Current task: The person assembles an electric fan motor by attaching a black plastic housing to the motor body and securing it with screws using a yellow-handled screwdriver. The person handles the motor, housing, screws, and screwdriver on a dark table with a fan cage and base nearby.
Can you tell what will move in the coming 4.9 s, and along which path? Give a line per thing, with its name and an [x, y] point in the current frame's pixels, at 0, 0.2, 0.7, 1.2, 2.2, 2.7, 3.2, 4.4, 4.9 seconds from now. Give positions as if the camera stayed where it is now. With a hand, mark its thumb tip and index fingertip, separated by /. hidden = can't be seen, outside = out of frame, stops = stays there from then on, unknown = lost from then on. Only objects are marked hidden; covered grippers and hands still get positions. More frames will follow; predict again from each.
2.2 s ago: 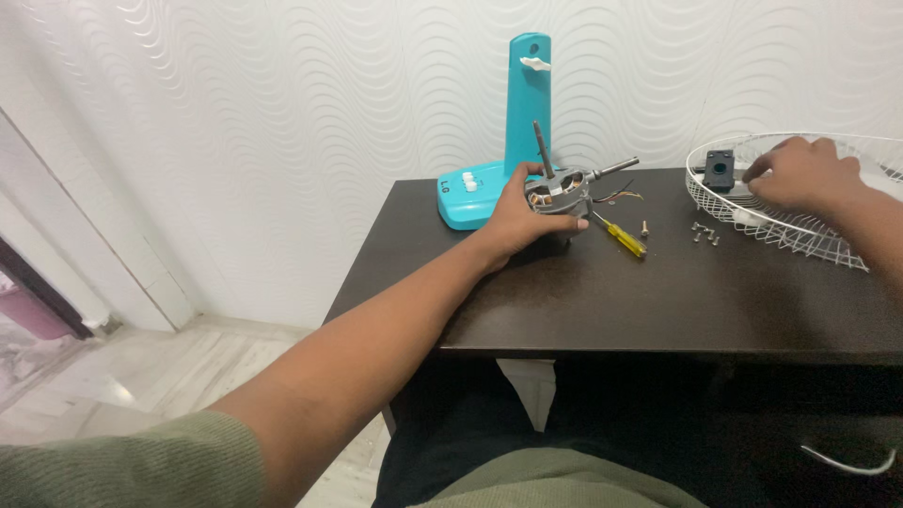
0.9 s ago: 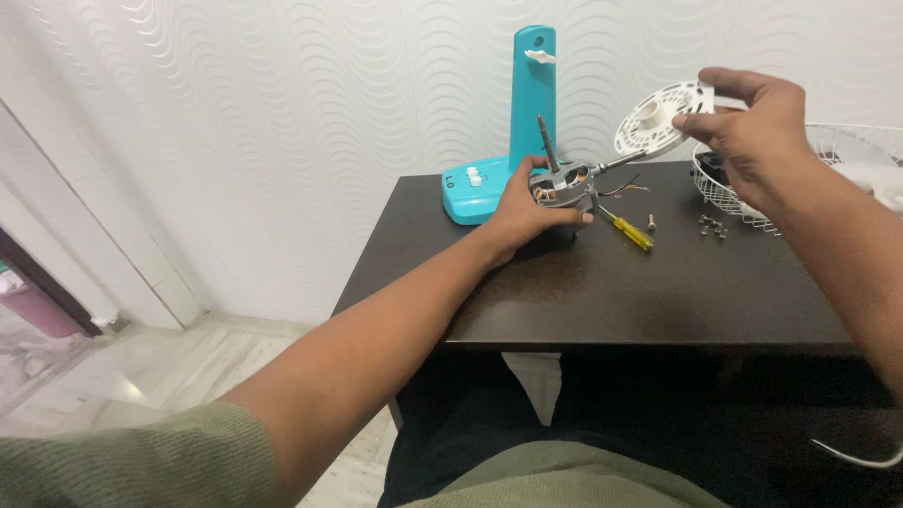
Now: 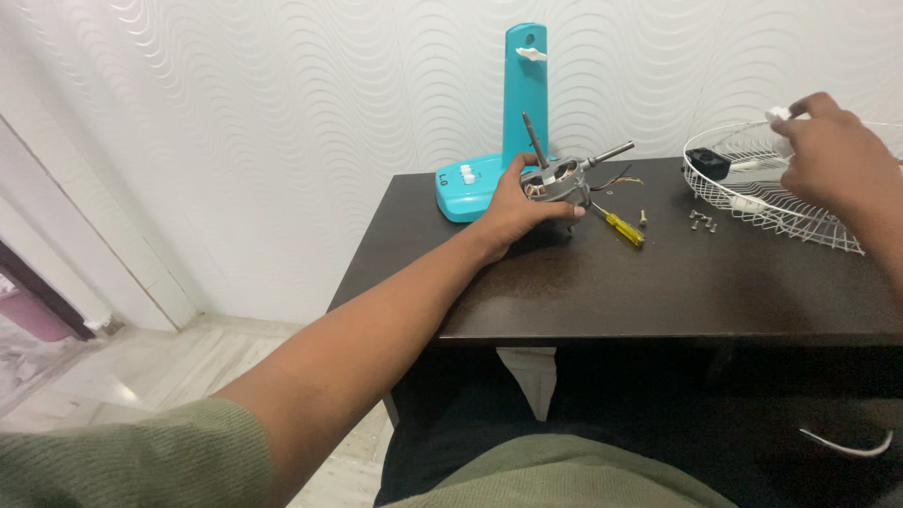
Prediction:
grey metal fan motor: [555, 183] [554, 183] [553, 182] [555, 179] [538, 160] [541, 158] [556, 171] [548, 170] [548, 169]
white perforated round motor cover: [783, 121] [767, 154] [760, 161] stops
small white plastic cam wheel: [746, 203] [746, 203] [746, 203] [744, 207] [590, 241] [593, 240] [598, 237] [643, 207] [643, 207]
left hand: [578, 214]/[547, 164] [577, 212]/[546, 162] [576, 211]/[545, 164] [575, 206]/[545, 164] [522, 138]/[564, 145] [548, 155]/[552, 151] [585, 207]/[543, 143] [577, 204]/[530, 148] [576, 206]/[529, 148]
right hand: [806, 169]/[781, 125] [796, 187]/[772, 166] [745, 224]/[759, 198] [749, 212]/[742, 195] [588, 251]/[592, 240] [589, 251]/[596, 238] [593, 248]/[602, 235] [668, 149]/[680, 148] [708, 177]/[719, 159]

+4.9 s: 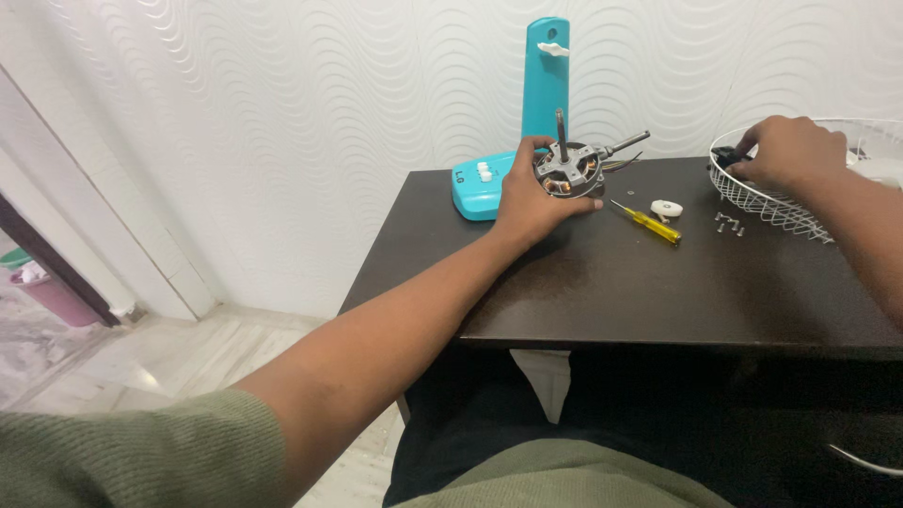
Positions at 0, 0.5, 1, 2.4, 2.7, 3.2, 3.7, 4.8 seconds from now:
grey metal fan motor: [570, 168] [582, 159] [555, 155] [542, 152] [550, 156] [562, 163] [570, 169] [581, 173]
black plastic housing with white pin: [729, 159] [737, 162] [777, 103] [584, 224] [599, 217] [634, 154] [636, 161] [615, 147]
left hand: [598, 206]/[551, 146] [587, 169]/[566, 145] [535, 130]/[582, 136] [507, 126]/[565, 137] [513, 127]/[578, 144] [540, 138]/[577, 148] [566, 155]/[579, 157] [533, 135]/[603, 162]
right hand: [736, 178]/[748, 161] [747, 158]/[757, 157] [802, 103]/[813, 105] [589, 210]/[607, 201] [591, 225]/[605, 202] [659, 149]/[633, 163] [666, 151]/[646, 178] [619, 159]/[622, 130]

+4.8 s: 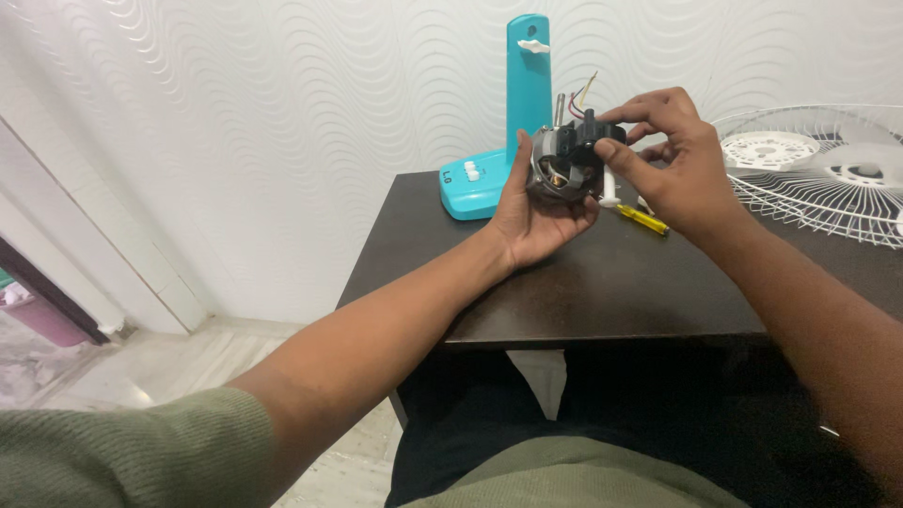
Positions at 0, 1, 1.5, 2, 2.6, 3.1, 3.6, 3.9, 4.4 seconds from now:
grey metal fan motor: [563, 167] [592, 169] [596, 177] [575, 180] [567, 181] [559, 187] stops
black plastic housing with white pin: [593, 140] [607, 145] [619, 143] [611, 147] [588, 149] [585, 153] [601, 127] [588, 123] [591, 135]
left hand: [514, 132]/[585, 155] [540, 137]/[588, 208] [586, 214]/[557, 123] [586, 236]/[552, 127] [583, 224]/[548, 137] [589, 230]/[549, 145] stops
right hand: [598, 151]/[600, 123] [569, 201]/[600, 140] [580, 205]/[607, 144] [569, 204]/[608, 132] [563, 229]/[615, 113] [600, 159]/[605, 130] [618, 133]/[621, 115] [608, 130]/[611, 104] [613, 158]/[609, 118]

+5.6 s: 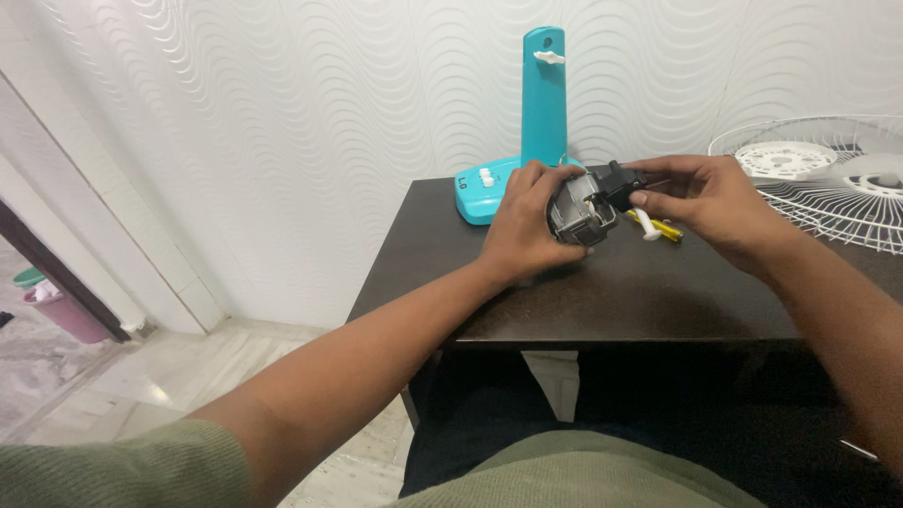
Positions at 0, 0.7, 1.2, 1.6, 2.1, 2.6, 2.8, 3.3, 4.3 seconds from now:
grey metal fan motor: [578, 212] [563, 190] [560, 187] [561, 192] [567, 195] [585, 219] [577, 225] [558, 223] [542, 220]
black plastic housing with white pin: [618, 185] [585, 149] [579, 148] [582, 155] [591, 155] [630, 196] [625, 211] [592, 235] [567, 238]
left hand: [584, 250]/[579, 171] [594, 227]/[541, 147] [589, 223]/[538, 148] [589, 227]/[548, 143] [586, 230]/[562, 146] [584, 261]/[610, 176] [576, 273]/[608, 188] [589, 239]/[579, 202] [570, 213]/[573, 200]
right hand: [634, 203]/[624, 177] [591, 170]/[585, 129] [592, 161]/[596, 131] [593, 173]/[599, 142] [568, 195]/[603, 137] [620, 207]/[644, 191] [644, 219]/[647, 213] [607, 233]/[610, 231] [579, 261]/[580, 223]

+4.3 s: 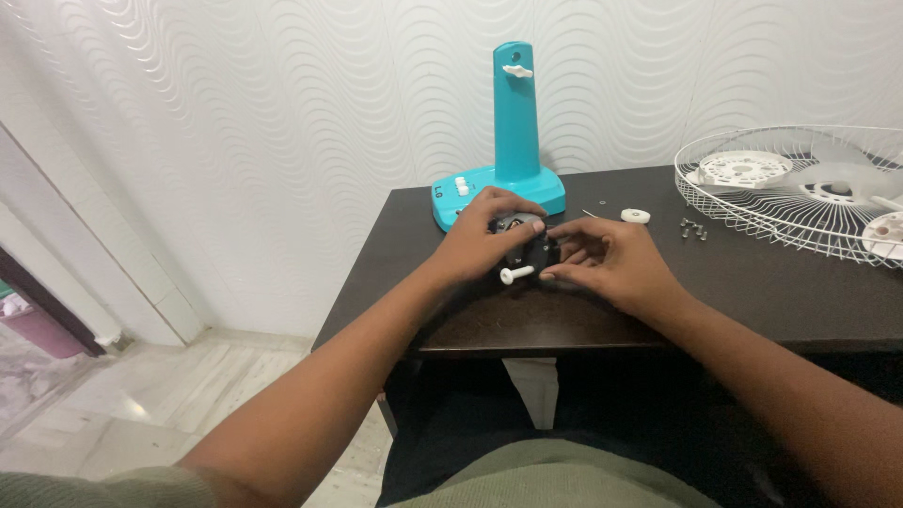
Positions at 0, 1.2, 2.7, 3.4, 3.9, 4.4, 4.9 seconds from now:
grey metal fan motor: [514, 236] [494, 237] [507, 217] [490, 200] [545, 204] [544, 214] [533, 222]
black plastic housing with white pin: [539, 253] [537, 242] [524, 176] [484, 154] [575, 174] [564, 187] [543, 198]
left hand: [540, 229]/[544, 214] [512, 256]/[503, 208] [525, 254]/[441, 141] [502, 220]/[439, 158] [549, 239]/[504, 145] [553, 247]/[555, 139] [544, 227]/[537, 164]
right hand: [551, 275]/[551, 238] [552, 263]/[549, 223] [543, 205]/[525, 144] [502, 249]/[525, 175] [538, 245]/[547, 186] [538, 256]/[547, 202] [529, 256]/[543, 191]

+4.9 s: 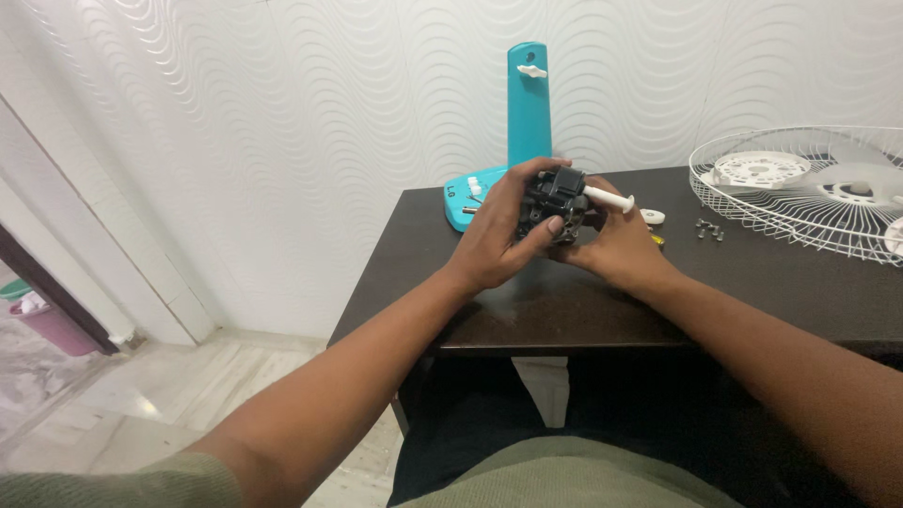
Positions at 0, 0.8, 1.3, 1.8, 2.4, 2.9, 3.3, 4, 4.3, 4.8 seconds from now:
grey metal fan motor: [549, 216] [550, 214] [551, 215] [556, 218] [555, 215] [555, 214] [550, 212] [516, 194] [514, 195] [528, 200]
black plastic housing with white pin: [560, 192] [558, 188] [559, 188] [563, 188] [561, 187] [562, 183] [555, 181] [506, 158] [502, 162] [526, 167]
left hand: [561, 220]/[556, 157] [570, 221]/[556, 156] [577, 240]/[556, 156] [551, 210]/[558, 155] [571, 233]/[555, 156] [579, 240]/[556, 152] [582, 238]/[547, 148] [551, 203]/[493, 133] [547, 206]/[486, 137] [562, 217]/[510, 138]
right hand: [544, 251]/[560, 186] [550, 252]/[557, 200] [553, 250]/[559, 197] [549, 252]/[555, 198] [553, 250]/[560, 200] [557, 246]/[564, 186] [557, 247]/[594, 133] [692, 214]/[690, 207] [706, 241]/[703, 237] [648, 201]/[634, 191]

